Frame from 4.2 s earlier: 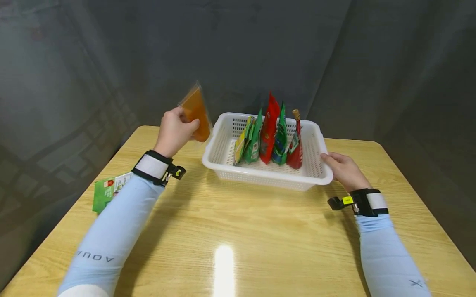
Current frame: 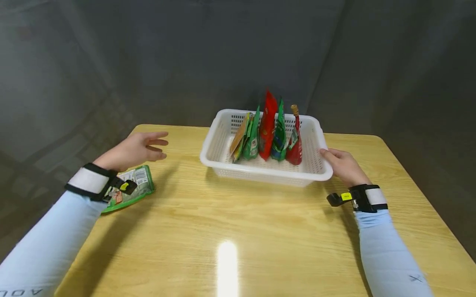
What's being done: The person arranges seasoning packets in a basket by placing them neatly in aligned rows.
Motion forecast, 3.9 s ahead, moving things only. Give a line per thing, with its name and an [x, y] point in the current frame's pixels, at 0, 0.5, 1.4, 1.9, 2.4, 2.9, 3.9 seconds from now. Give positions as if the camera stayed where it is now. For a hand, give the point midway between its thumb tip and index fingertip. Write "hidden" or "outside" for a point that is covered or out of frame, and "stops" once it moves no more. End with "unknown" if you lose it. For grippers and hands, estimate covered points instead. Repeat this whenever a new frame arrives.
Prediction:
light green seasoning pouch with white label: [134, 185] [128, 188] [129, 185] [137, 165] [159, 163] [164, 162] [203, 102]
left hand: [168, 144] [125, 178] [99, 183] [111, 151] [153, 163] [161, 171] [202, 113]

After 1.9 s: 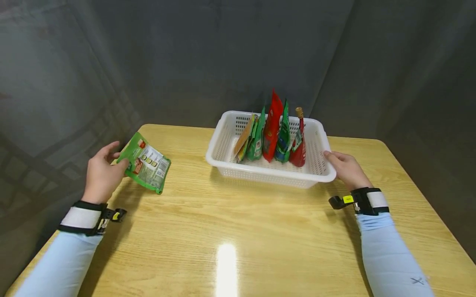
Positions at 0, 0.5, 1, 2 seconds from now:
light green seasoning pouch with white label: [145, 163] [166, 162] [170, 161] [211, 103]
left hand: [120, 149] [160, 161] [167, 170] [209, 114]

